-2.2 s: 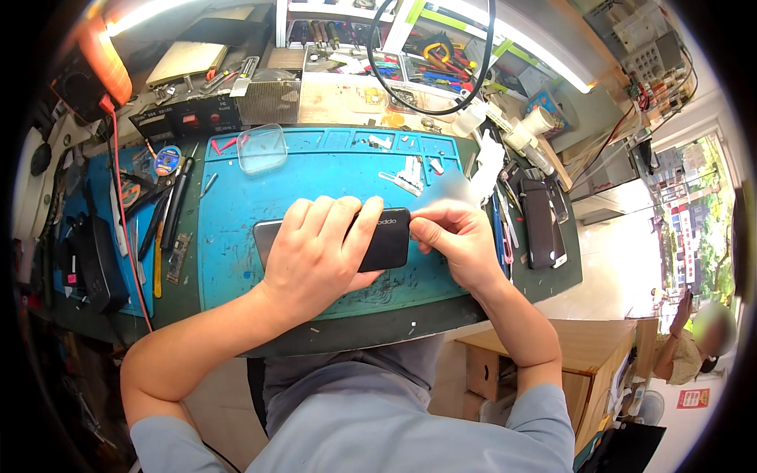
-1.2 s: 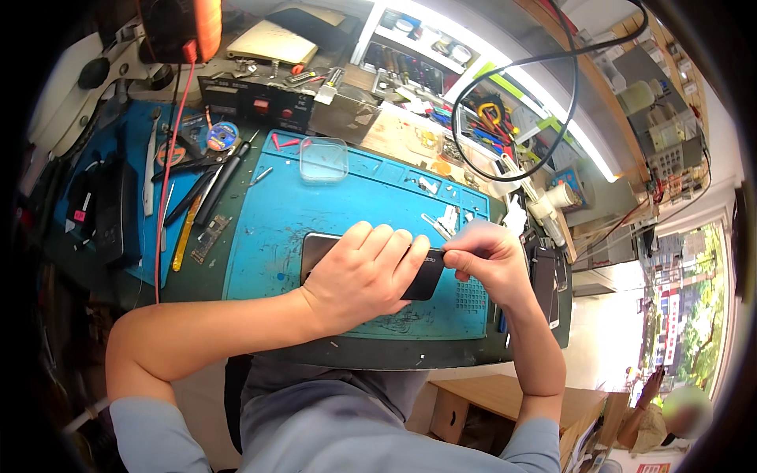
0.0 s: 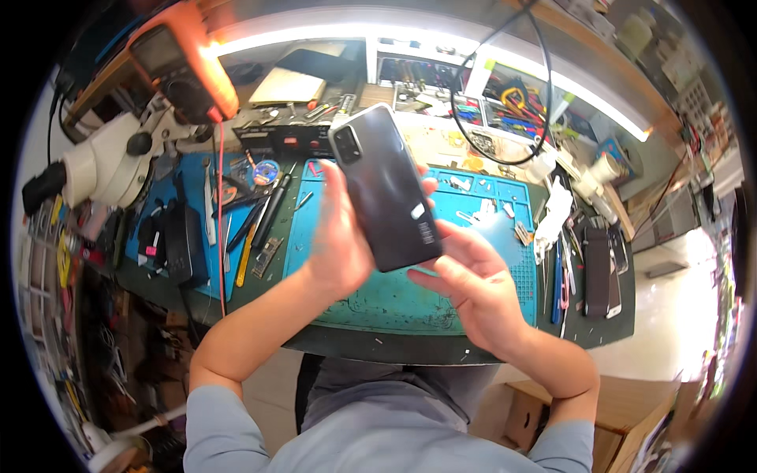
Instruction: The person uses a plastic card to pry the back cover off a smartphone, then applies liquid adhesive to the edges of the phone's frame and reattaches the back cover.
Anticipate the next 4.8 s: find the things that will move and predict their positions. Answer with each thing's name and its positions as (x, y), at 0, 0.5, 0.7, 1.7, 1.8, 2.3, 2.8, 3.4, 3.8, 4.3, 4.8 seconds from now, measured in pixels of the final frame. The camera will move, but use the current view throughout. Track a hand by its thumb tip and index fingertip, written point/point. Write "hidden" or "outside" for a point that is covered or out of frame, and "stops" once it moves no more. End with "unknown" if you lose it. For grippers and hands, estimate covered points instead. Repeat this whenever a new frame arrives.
dark OPPO smartphone: (386, 187) (394, 219) (376, 211) (377, 224) (380, 224) (394, 231) (374, 215) (380, 220) (388, 232) (384, 222) (393, 234)
translucent plastic pry card: (464, 246) (435, 311) (430, 296) (428, 304) (427, 306) (432, 316) (430, 290) (428, 296) (425, 308) (433, 288) (433, 304)
left hand: (327, 163)/(404, 156) (398, 201)/(421, 192) (370, 188)/(398, 184) (378, 208)/(395, 207) (384, 211)/(399, 209) (409, 226)/(417, 221) (369, 193)/(394, 189) (385, 208)/(394, 193) (406, 227)/(408, 205) (397, 212)/(398, 188) (405, 226)/(414, 196)
right hand: (452, 255)/(435, 223) (428, 296)/(424, 303) (422, 275)/(420, 291) (426, 280)/(425, 289) (426, 284)/(426, 292) (426, 297)/(427, 298) (432, 266)/(426, 277) (427, 270)/(423, 280) (421, 284)/(421, 286) (431, 260)/(424, 270) (425, 279)/(421, 286)

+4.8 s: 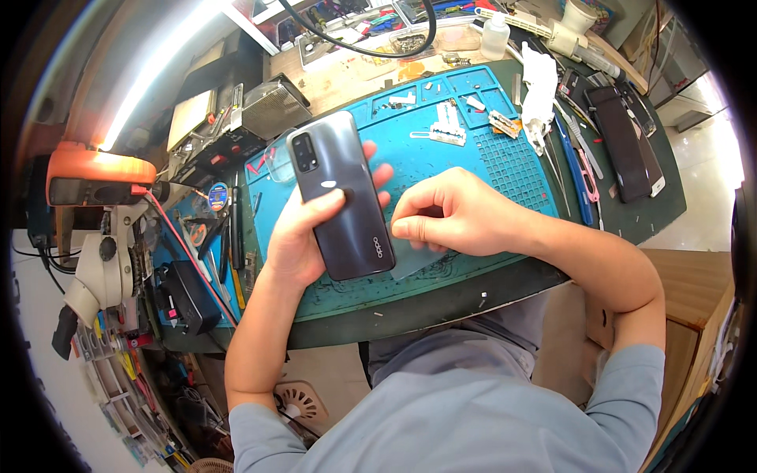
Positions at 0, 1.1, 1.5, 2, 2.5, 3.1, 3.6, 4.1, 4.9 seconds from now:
dark OPPO smartphone: (341, 197) (343, 222) (357, 236) (329, 206) (336, 210) (351, 223) (333, 212) (332, 233) (330, 230)
translucent plastic pry card: (420, 254) (423, 267) (424, 273) (421, 171) (410, 180) (415, 189) (399, 200) (386, 241) (390, 228)
left hand: (338, 188)/(352, 142) (324, 169)/(314, 143) (352, 184)/(343, 153) (283, 160)/(274, 125) (291, 168)/(276, 139) (329, 178)/(315, 143) (266, 169)/(277, 141) (296, 185)/(282, 138) (300, 187)/(289, 141)
right hand: (396, 231)/(401, 238) (397, 253)/(405, 251) (402, 260)/(407, 255) (400, 203)/(386, 183) (385, 208)/(391, 213) (390, 218)/(394, 224) (380, 237)/(386, 227) (373, 252)/(382, 246) (368, 254)/(379, 247)

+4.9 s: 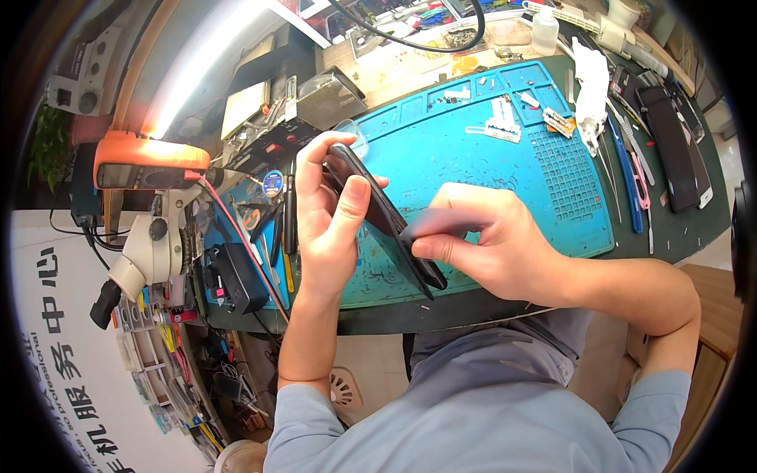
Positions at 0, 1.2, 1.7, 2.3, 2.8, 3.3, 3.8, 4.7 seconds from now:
dark OPPO smartphone: (383, 221) (397, 231) (412, 236) (419, 236) (404, 222) (401, 227) (397, 208) (414, 192)
translucent plastic pry card: (442, 222) (451, 188) (456, 186) (455, 172) (433, 151) (435, 131) (465, 156) (454, 155)
left hand: (354, 178)/(344, 133) (402, 200)/(369, 147) (408, 199)/(389, 156) (414, 197)/(395, 154) (432, 225)/(377, 123) (402, 236)/(369, 123) (394, 210)/(343, 120) (391, 202)/(360, 104)
right hand: (419, 247)/(431, 241) (423, 232)/(431, 228) (431, 226)/(446, 222) (433, 214)/(448, 209) (412, 194)/(428, 185) (425, 178)/(430, 133) (433, 208)/(416, 129) (434, 245)/(404, 144)

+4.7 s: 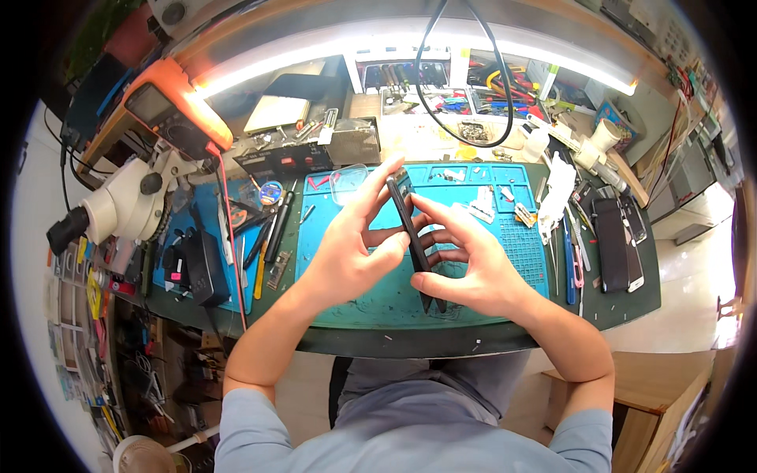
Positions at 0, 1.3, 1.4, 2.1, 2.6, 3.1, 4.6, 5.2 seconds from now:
dark OPPO smartphone: (415, 238) (412, 240) (411, 241) (449, 219) (441, 264) (393, 226) (400, 239) (400, 239)
translucent plastic pry card: (457, 210) (457, 210) (457, 210) (457, 210) (457, 210) (464, 229) (453, 278) (454, 277)
left hand: (396, 240)/(398, 158) (403, 241)/(402, 164) (402, 241)/(401, 165) (448, 297)/(455, 208) (437, 322)/(482, 280) (417, 240)/(378, 196) (389, 245)/(385, 232) (384, 245)/(388, 228)
right hand: (419, 282)/(414, 200) (413, 287)/(414, 196) (411, 289)/(413, 198) (462, 223)/(451, 172) (459, 212)/(420, 234) (467, 236)/(495, 214) (430, 270)/(432, 261) (430, 268)/(435, 265)

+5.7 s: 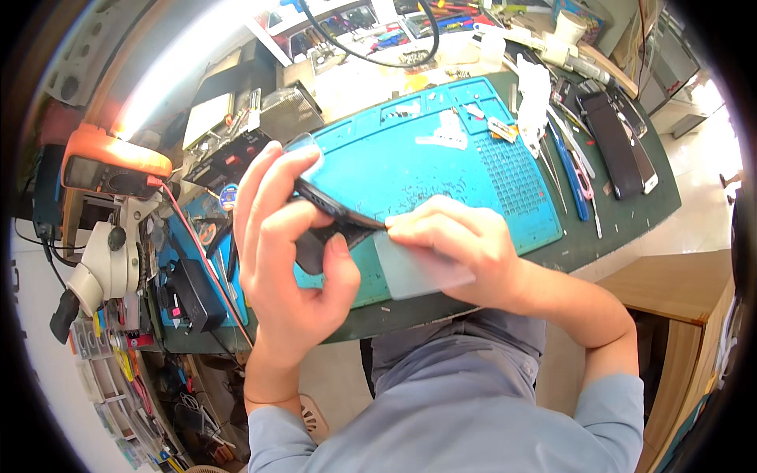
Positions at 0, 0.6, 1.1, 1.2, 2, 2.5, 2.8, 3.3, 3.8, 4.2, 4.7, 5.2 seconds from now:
dark OPPO smartphone: (336, 220) (339, 219) (339, 214) (337, 210) (345, 197) (352, 196) (354, 192) (357, 171) (366, 168) stops
translucent plastic pry card: (420, 263) (424, 266) (435, 247) (444, 234) (440, 236) (432, 234) (432, 209) (422, 192) (429, 191) (430, 199) (423, 213) (434, 203)
left hand: (325, 234)/(317, 214) (321, 241)/(316, 222) (319, 239)/(314, 211) (319, 239)/(316, 208) (314, 238)/(325, 196) (316, 231)/(331, 184) (322, 215)/(336, 169) (343, 194)/(351, 147) (337, 195)/(348, 143) (335, 200)/(347, 143) (331, 205)/(348, 143) (332, 211)/(349, 145)
right hand: (410, 245)/(401, 232) (409, 246)/(401, 234) (411, 236)/(405, 225) (416, 233)/(408, 220) (417, 231)/(407, 220) (422, 233)/(415, 225) (414, 223)/(410, 214) (405, 206)/(415, 199) (408, 212)/(416, 207) (409, 215)/(419, 210) stops

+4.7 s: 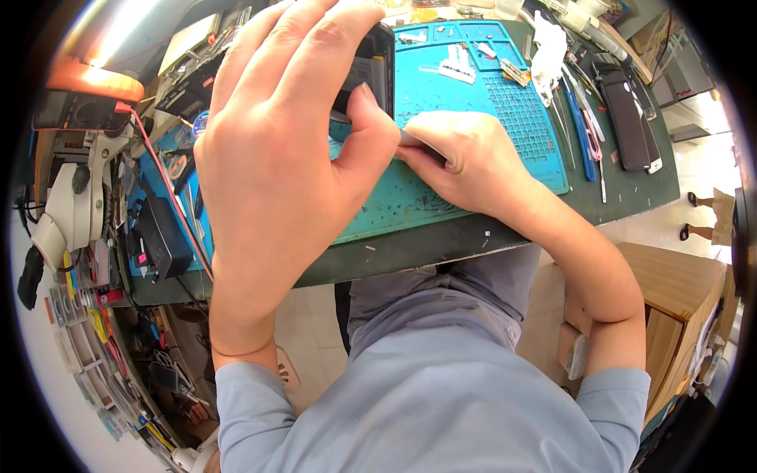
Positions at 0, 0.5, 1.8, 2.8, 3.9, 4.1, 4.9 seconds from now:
dark OPPO smartphone: (367, 73) (369, 74) (357, 94) (350, 110) stops
translucent plastic pry card: (421, 145) (435, 135) (436, 146) (423, 176) stops
left hand: (321, 111)/(354, 35) (321, 120)/(354, 38) (298, 140)/(347, 18) (296, 177)/(331, 35) (299, 179)/(338, 40) unknown

